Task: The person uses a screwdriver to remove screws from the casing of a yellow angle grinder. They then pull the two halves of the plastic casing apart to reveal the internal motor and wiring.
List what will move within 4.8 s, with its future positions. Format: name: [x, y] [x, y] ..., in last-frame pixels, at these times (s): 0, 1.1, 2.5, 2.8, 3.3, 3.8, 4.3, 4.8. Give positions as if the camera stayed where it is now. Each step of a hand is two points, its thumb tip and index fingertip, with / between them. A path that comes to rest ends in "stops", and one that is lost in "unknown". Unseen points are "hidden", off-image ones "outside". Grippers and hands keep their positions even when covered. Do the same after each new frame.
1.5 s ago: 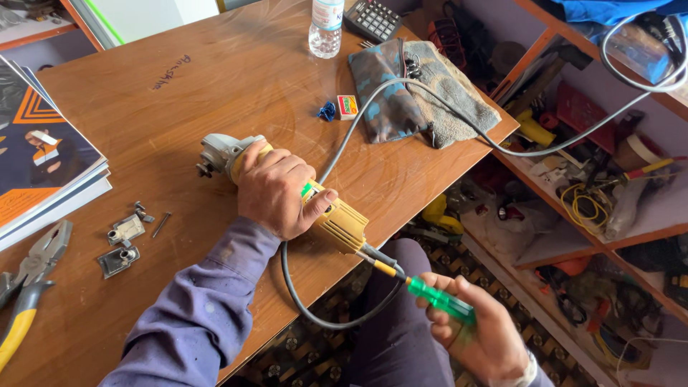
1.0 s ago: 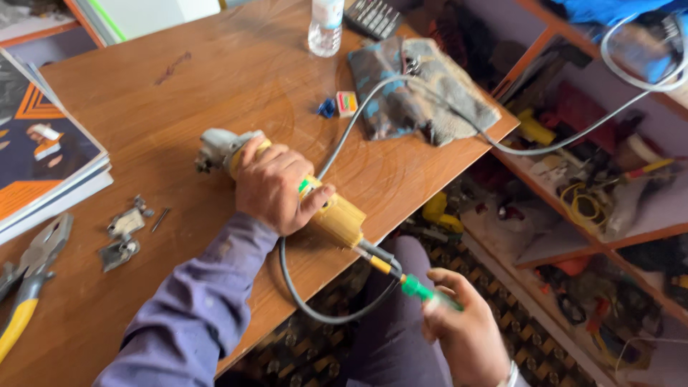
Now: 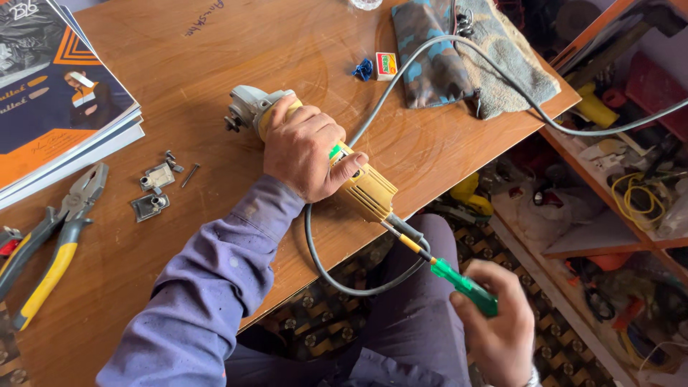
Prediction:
green-handled screwdriver: [443, 269] [430, 266] [417, 282] [417, 284] [419, 284] [440, 241] [432, 214] [428, 198]
left hand: [367, 158]/[337, 145] [353, 179]/[341, 157] [385, 250]/[388, 243] [385, 247]/[388, 240] [381, 245]/[381, 230] [357, 226]/[367, 231] [363, 230]/[368, 239] [366, 218]/[351, 221]
right hand: [467, 292]/[472, 266] [466, 280]/[464, 257] [445, 305]/[432, 279] [434, 317]/[434, 284] [428, 312]/[429, 287] [457, 260]/[450, 236] [453, 220]/[455, 204] [455, 201]/[458, 177]

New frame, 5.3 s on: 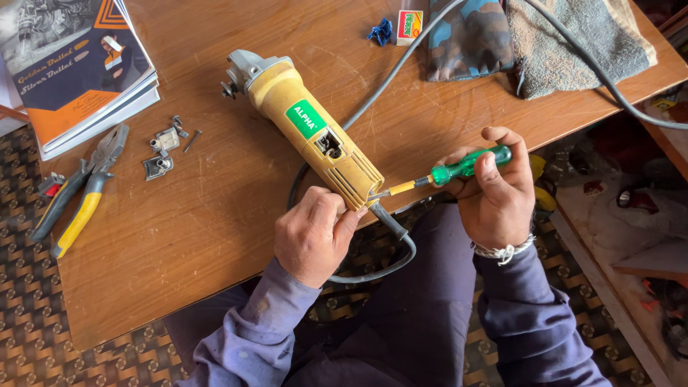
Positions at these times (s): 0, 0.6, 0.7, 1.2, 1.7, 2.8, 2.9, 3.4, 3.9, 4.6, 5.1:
green-handled screwdriver: [441, 175] [446, 166] [446, 166] [435, 184] [454, 162] [451, 164] [451, 162] [464, 169] [461, 176] [177, 227] [139, 223]
left hand: [366, 205]/[341, 209] [376, 209]/[341, 215] [372, 210]/[343, 214] [376, 209]/[343, 215] [374, 212]/[346, 214] [378, 214]/[379, 200] [382, 217]/[380, 198] [397, 277]/[396, 268] [207, 158]/[207, 149] [176, 241]/[169, 225] [223, 173]/[232, 146]
right hand: [491, 153]/[489, 133] [491, 138]/[494, 119] [490, 140]/[495, 122] [468, 137]/[468, 116] [501, 136]/[509, 115] [493, 134]/[502, 115] [493, 132]/[501, 115] [507, 139]/[514, 116] [506, 145]/[512, 127] [311, 203]/[318, 157] [315, 197]/[338, 124]

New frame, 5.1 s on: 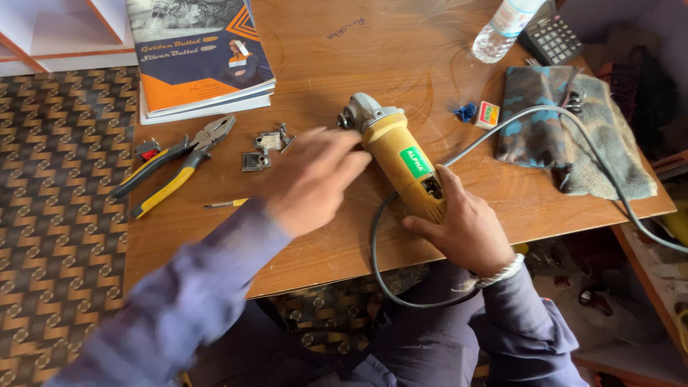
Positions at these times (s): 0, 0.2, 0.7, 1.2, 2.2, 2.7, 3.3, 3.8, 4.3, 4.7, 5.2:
yellow angle grinder body: [397, 149] [400, 152] [394, 141] [389, 138] [381, 118] [381, 118] [384, 133] [390, 137] [376, 154] [391, 132] [385, 141]
yellow plastic rear casing: [434, 204] [431, 203] [474, 248] [485, 256] [519, 172] [519, 174] [529, 197] [511, 208] [512, 209] [515, 205] [509, 208]
left hand: [336, 179]/[361, 159] [384, 166]/[424, 144] [380, 156]/[413, 129] [387, 161]/[408, 116] [393, 119]/[389, 87] [400, 117]/[390, 92] [388, 133]/[403, 104] [392, 153]/[420, 115] [382, 161]/[396, 140] [404, 163]/[427, 114] [403, 173]/[414, 128]
right hand: [407, 220]/[441, 166] [408, 222]/[444, 170] [448, 267]/[486, 220] [458, 276]/[509, 237] [497, 189]/[562, 167] [501, 181]/[553, 152] [515, 189]/[574, 189] [515, 210]/[554, 199] [517, 211]/[555, 199] [519, 210]/[557, 203] [512, 221]/[551, 207]

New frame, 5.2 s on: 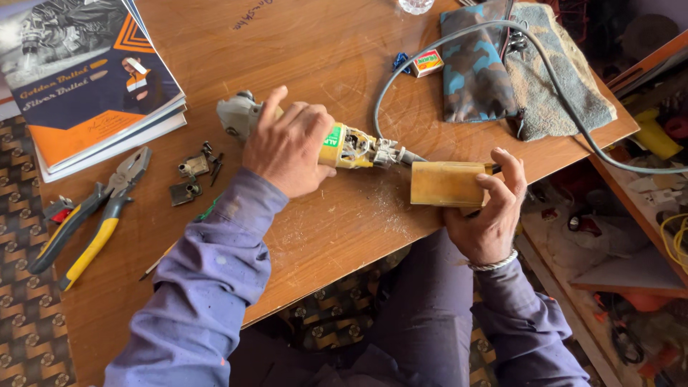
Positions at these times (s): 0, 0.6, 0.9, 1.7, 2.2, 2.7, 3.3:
yellow angle grinder body: [313, 138] [300, 125] [299, 123] [290, 123] stops
yellow plastic rear casing: [449, 184] [434, 164] stops
left hand: [335, 170]/[328, 121] [308, 151]/[310, 113] [297, 131]/[309, 102] [282, 296]/[279, 215] [176, 307]/[138, 290] [181, 306]/[146, 290] [190, 302]/[158, 287]
right hand: [457, 195]/[487, 176] [435, 185]/[468, 159] [433, 207]/[476, 174] [331, 238]/[337, 200] [331, 145]/[335, 135] [336, 117]/[342, 116] [331, 124]/[337, 123]

